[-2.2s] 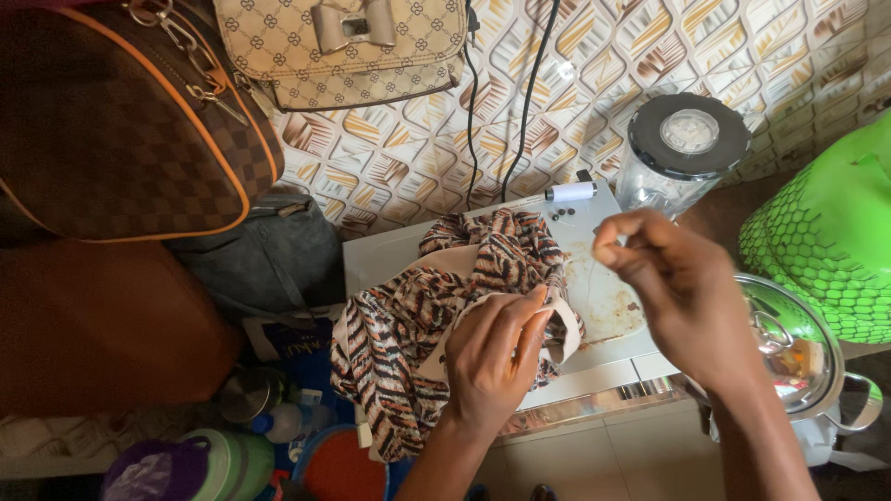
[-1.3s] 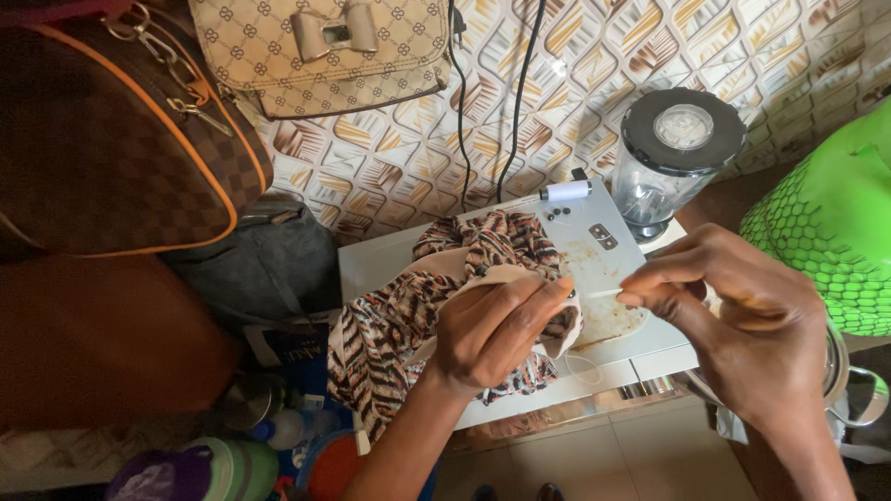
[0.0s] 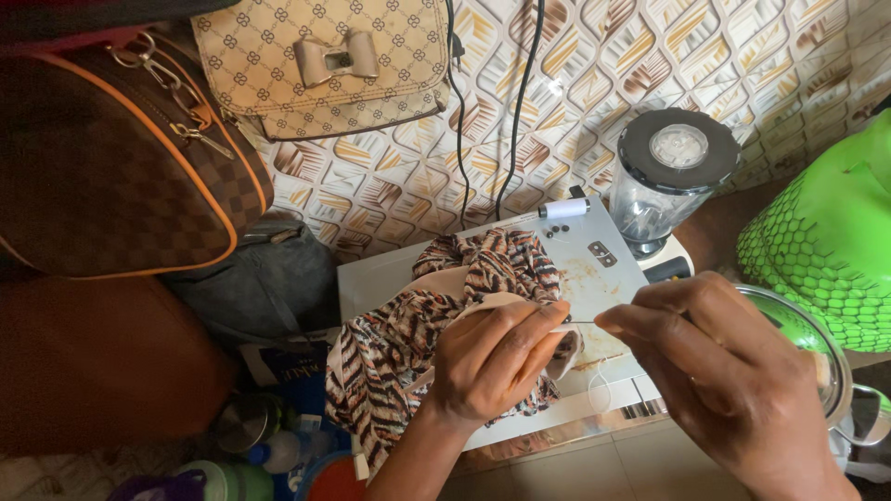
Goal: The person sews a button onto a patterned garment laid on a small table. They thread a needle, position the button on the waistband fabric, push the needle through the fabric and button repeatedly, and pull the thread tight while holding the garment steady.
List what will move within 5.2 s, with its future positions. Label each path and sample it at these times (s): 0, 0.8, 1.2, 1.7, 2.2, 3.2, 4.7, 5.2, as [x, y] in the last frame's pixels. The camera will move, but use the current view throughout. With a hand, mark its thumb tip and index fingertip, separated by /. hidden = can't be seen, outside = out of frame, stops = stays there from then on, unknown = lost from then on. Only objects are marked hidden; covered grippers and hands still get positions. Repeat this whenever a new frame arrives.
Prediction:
patterned garment with beige waistband: [426, 340] [429, 340] [431, 341] [433, 338] [444, 342] stops
sewing needle with white thread: [583, 321] [585, 322] [578, 319] [573, 310] [573, 305] [566, 303] [557, 280] [556, 275]
left hand: [560, 325]/[556, 300] [566, 332]/[560, 308] [565, 332]/[561, 310] [564, 332]/[562, 314] [565, 326]/[563, 322] [562, 306]/[561, 314] [541, 287]/[555, 294] [542, 283]/[552, 290]
right hand: [625, 343]/[615, 312] [625, 339]/[609, 311] [616, 331]/[598, 302] [611, 319]/[589, 295] [583, 304]/[573, 300] [574, 300]/[573, 303] [578, 286]/[566, 283] [577, 284]/[566, 279]

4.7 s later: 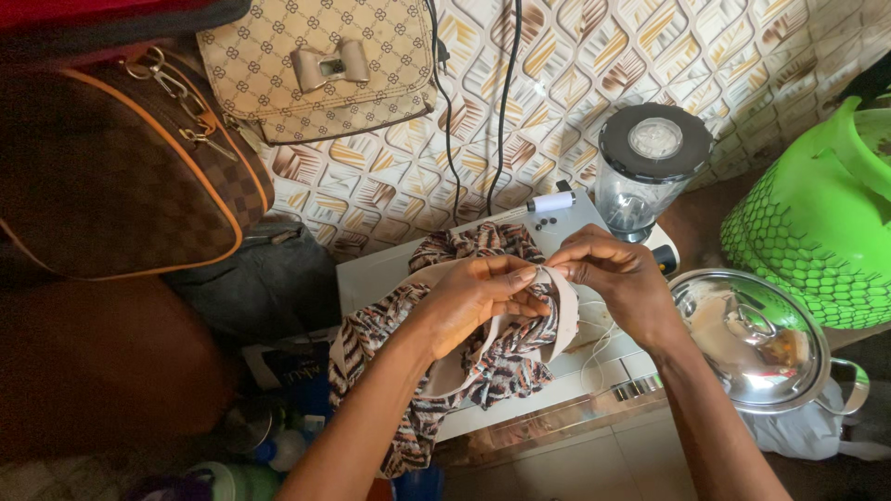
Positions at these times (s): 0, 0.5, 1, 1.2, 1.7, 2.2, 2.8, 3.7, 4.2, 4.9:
sewing needle with white thread: [543, 266] [542, 261] [539, 256] [542, 254] [549, 254] [553, 274] [695, 281] [565, 296] [757, 323] [748, 260]
left hand: [527, 272]/[541, 279] [528, 268]/[538, 275] [537, 270]/[543, 272] [548, 268]/[553, 266] [558, 272]/[558, 271] [547, 270]/[551, 268] [518, 261]/[515, 254] [515, 258]/[508, 245] [494, 254]/[489, 244] [487, 254]/[477, 244]
right hand: [562, 270]/[551, 268] [562, 268]/[551, 264] [564, 263]/[548, 253] [569, 264]/[553, 253] [572, 256]/[561, 242] [564, 291]/[559, 271] [730, 255]/[722, 252] [572, 293]/[571, 295] [807, 292]/[802, 315] [771, 229]/[773, 251]

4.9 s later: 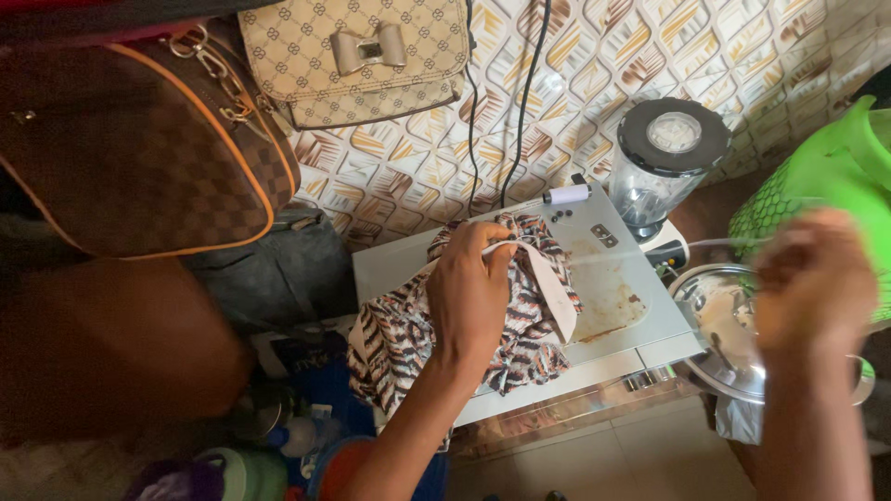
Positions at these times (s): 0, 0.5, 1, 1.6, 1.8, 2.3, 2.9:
sewing needle with white thread: [766, 259] [560, 243] [547, 251] [554, 254] [542, 250] [549, 250] [552, 284]
left hand: [510, 244]/[500, 235] [527, 257]/[526, 239] [539, 265]/[532, 243] [535, 264]/[532, 251] [541, 259]/[541, 259] [531, 254]/[540, 267] [504, 237]/[516, 247]
right hand: [791, 229]/[792, 251] [572, 246]/[559, 235] [558, 253]/[547, 249] [568, 245]/[558, 242] [556, 261]/[550, 252] [569, 257]/[555, 256] [555, 299]/[557, 294]

